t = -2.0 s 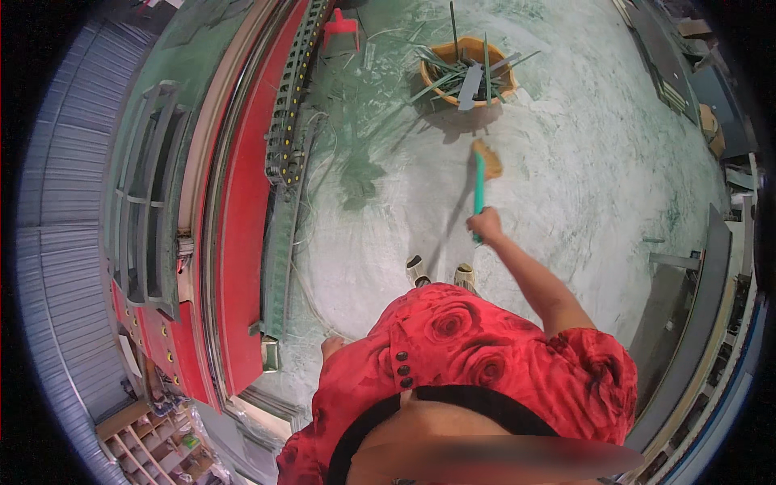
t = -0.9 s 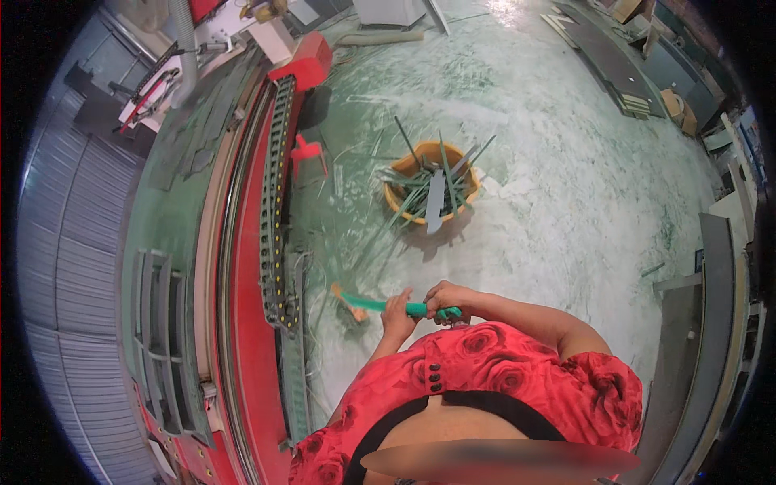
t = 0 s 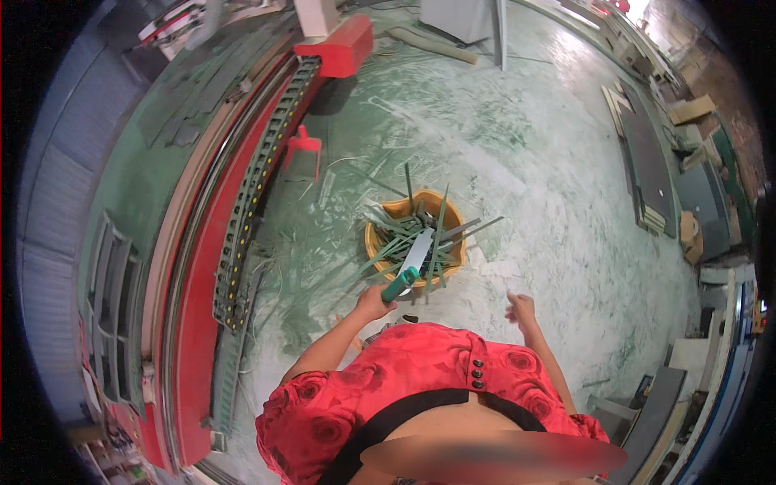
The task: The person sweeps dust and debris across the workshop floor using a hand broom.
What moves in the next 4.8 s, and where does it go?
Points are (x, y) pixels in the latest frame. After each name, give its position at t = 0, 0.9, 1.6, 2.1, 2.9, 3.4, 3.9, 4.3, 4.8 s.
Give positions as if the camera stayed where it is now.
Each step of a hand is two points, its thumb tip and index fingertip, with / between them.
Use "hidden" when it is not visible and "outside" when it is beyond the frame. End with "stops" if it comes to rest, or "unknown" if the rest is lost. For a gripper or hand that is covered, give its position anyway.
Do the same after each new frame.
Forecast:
broom with green handle and tan bristles: (395, 289) (481, 227) (502, 141) (523, 87) (527, 53) (539, 75) (489, 60) (486, 58) (545, 70)
left hand: (396, 306)/(391, 296) (491, 236)/(480, 239) (510, 142)/(506, 147) (544, 83)/(537, 83) (518, 78)/(514, 71) (513, 142)/(498, 146) (503, 147)/(488, 156) (497, 150)/(481, 159) (512, 166)/(499, 176)
right hand: (508, 298)/(508, 306) (594, 242)/(596, 247) (593, 182)/(596, 187) (572, 67)/(567, 76) (561, 61)/(555, 64) (548, 76)/(550, 76) (503, 63)/(505, 64) (515, 58)/(510, 63) (553, 80)/(551, 81)

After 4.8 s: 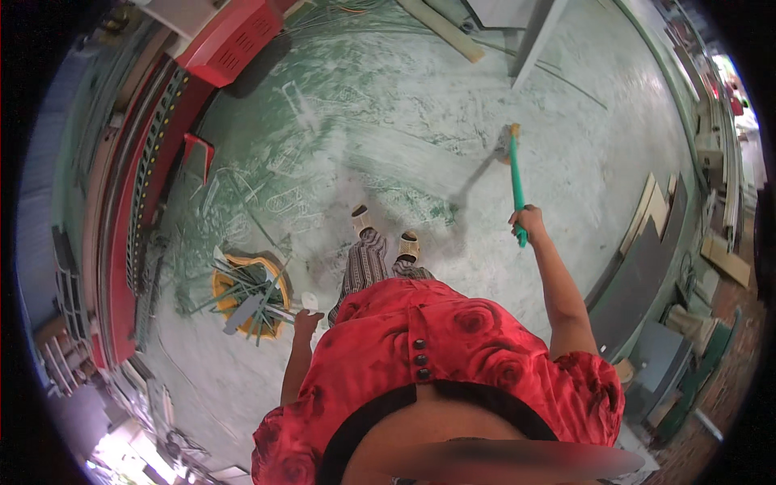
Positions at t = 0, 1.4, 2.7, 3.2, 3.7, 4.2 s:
broom with green handle and tan bristles: (517, 182) (385, 195) (314, 208) (393, 219) (294, 199) (354, 217)
left hand: (320, 321)/(306, 317) (270, 321)/(265, 323) (263, 307)/(260, 308) (376, 233)/(379, 232) (310, 211)/(307, 208) (365, 240)/(364, 230)
right hand: (507, 217)/(510, 208) (399, 267)/(403, 239) (336, 257)/(338, 244) (376, 253)/(383, 245) (303, 243)/(305, 229) (332, 277)/(350, 250)

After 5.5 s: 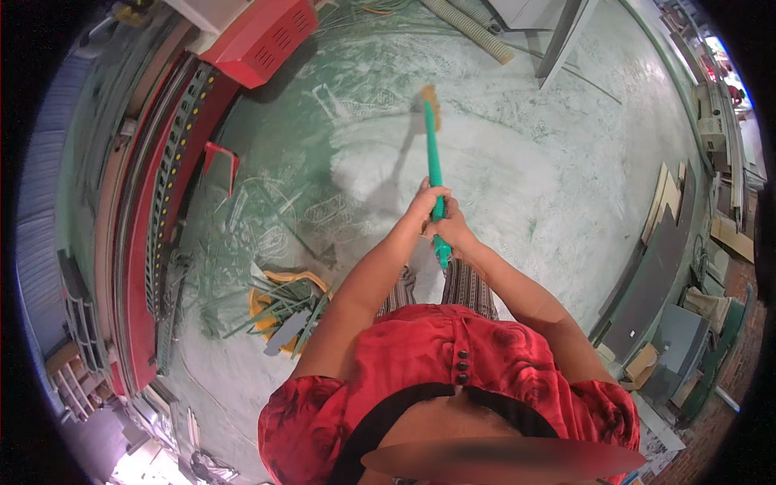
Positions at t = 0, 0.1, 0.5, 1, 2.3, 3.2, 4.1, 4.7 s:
broom with green handle and tan bristles: (434, 164) (445, 158) (393, 139) (490, 106) (450, 91) (517, 92) (450, 32) (406, 55)
left hand: (443, 188)/(439, 184) (450, 181)/(448, 179) (401, 160)/(403, 164) (493, 138)/(481, 142) (468, 113)/(463, 122) (464, 126)/(457, 137) (425, 71)/(423, 83) (392, 93)/(398, 106)
right hand: (426, 229)/(436, 198) (432, 215)/(442, 190) (400, 190)/(402, 169) (521, 173)/(515, 145) (492, 132)/(481, 122) (505, 123)/(509, 119) (479, 73)/(476, 65) (421, 93)/(425, 82)

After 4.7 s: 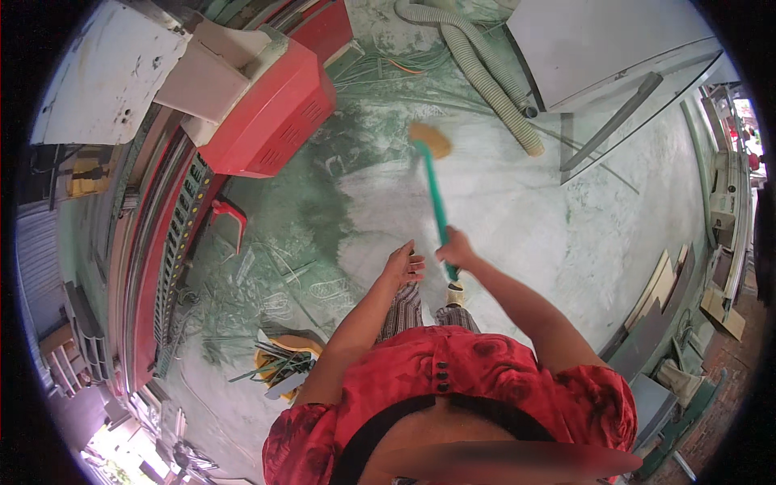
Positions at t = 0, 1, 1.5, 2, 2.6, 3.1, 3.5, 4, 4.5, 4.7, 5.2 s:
broom with green handle and tan bristles: (435, 194) (475, 128) (385, 152) (449, 97) (428, 101) (403, 109) (377, 140) (376, 133) (412, 128) (364, 136) (369, 120)
left hand: (413, 242)/(416, 248) (485, 155)/(484, 159) (405, 178)/(407, 181) (457, 140)/(451, 147) (443, 175)/(442, 179) (429, 186)/(433, 190) (415, 212)/(417, 214) (396, 234)/(399, 235) (394, 261)/(399, 260) (394, 266)/(397, 265) (393, 267)/(398, 266)
right hand: (441, 253)/(448, 231) (478, 181)/(481, 170) (418, 193)/(416, 184) (495, 145)/(484, 127) (468, 133)/(462, 122) (456, 136)/(440, 119) (419, 170)/(413, 158) (425, 151)/(410, 137) (407, 153)/(414, 151) (359, 157)/(366, 152) (400, 131)/(402, 129)

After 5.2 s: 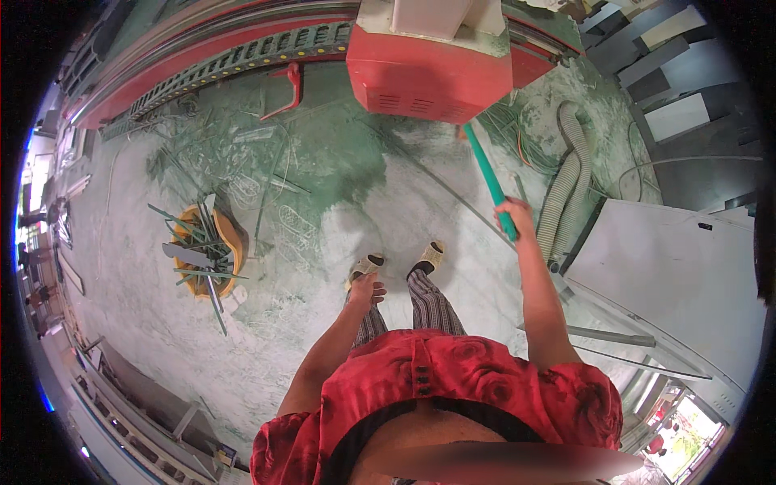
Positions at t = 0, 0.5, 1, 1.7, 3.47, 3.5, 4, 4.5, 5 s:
broom with green handle and tan bristles: (489, 175) (465, 154) (384, 170) (415, 154) (442, 200) (448, 200) (379, 203) (394, 192) (470, 177)
left hand: (374, 273)/(375, 274) (368, 279)/(369, 281) (364, 279)/(366, 279) (350, 294)/(353, 295) (353, 268)/(354, 269) (354, 268)/(355, 270) (339, 280)/(338, 281) (332, 276)/(331, 277) (360, 262)/(359, 263)
right hand: (497, 207)/(499, 206) (446, 184)/(455, 184) (432, 214)/(430, 198) (411, 182)/(414, 181) (445, 266)/(447, 241) (446, 264)/(449, 241) (374, 248)/(380, 240) (416, 252)/(414, 229) (452, 212)/(461, 201)

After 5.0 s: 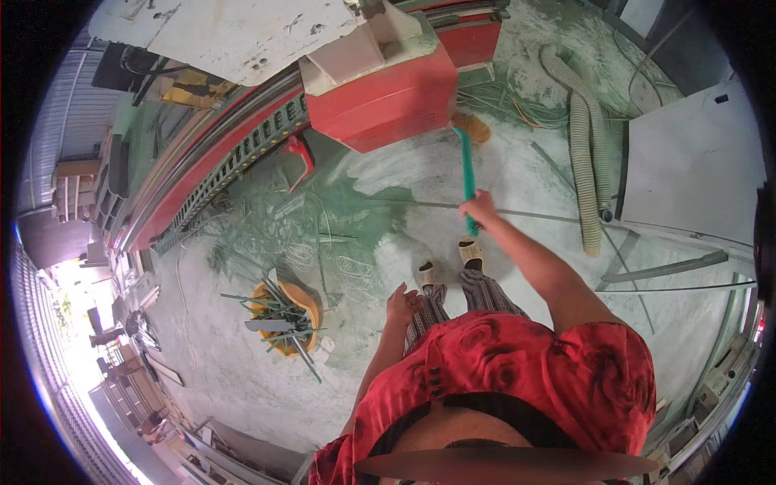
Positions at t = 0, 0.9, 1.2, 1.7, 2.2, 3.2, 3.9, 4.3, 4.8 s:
broom with green handle and tan bristles: (468, 172) (316, 238) (321, 253) (317, 254) (316, 253) (396, 247) (410, 254) (308, 264) (280, 258)
left hand: (404, 284)/(407, 285) (336, 241)/(346, 240) (326, 254)/(330, 259) (321, 255)/(330, 260) (323, 248)/(330, 251) (376, 275)/(374, 274) (323, 316)/(329, 316) (292, 331)/(298, 333) (286, 327)/(294, 328)
right hand: (464, 211)/(472, 197) (346, 267)/(339, 254) (412, 241)/(419, 240) (504, 243)/(511, 245) (491, 235)/(500, 224) (433, 292)/(432, 268) (415, 290)/(419, 281) (313, 292)/(318, 286) (297, 287)/(302, 275)

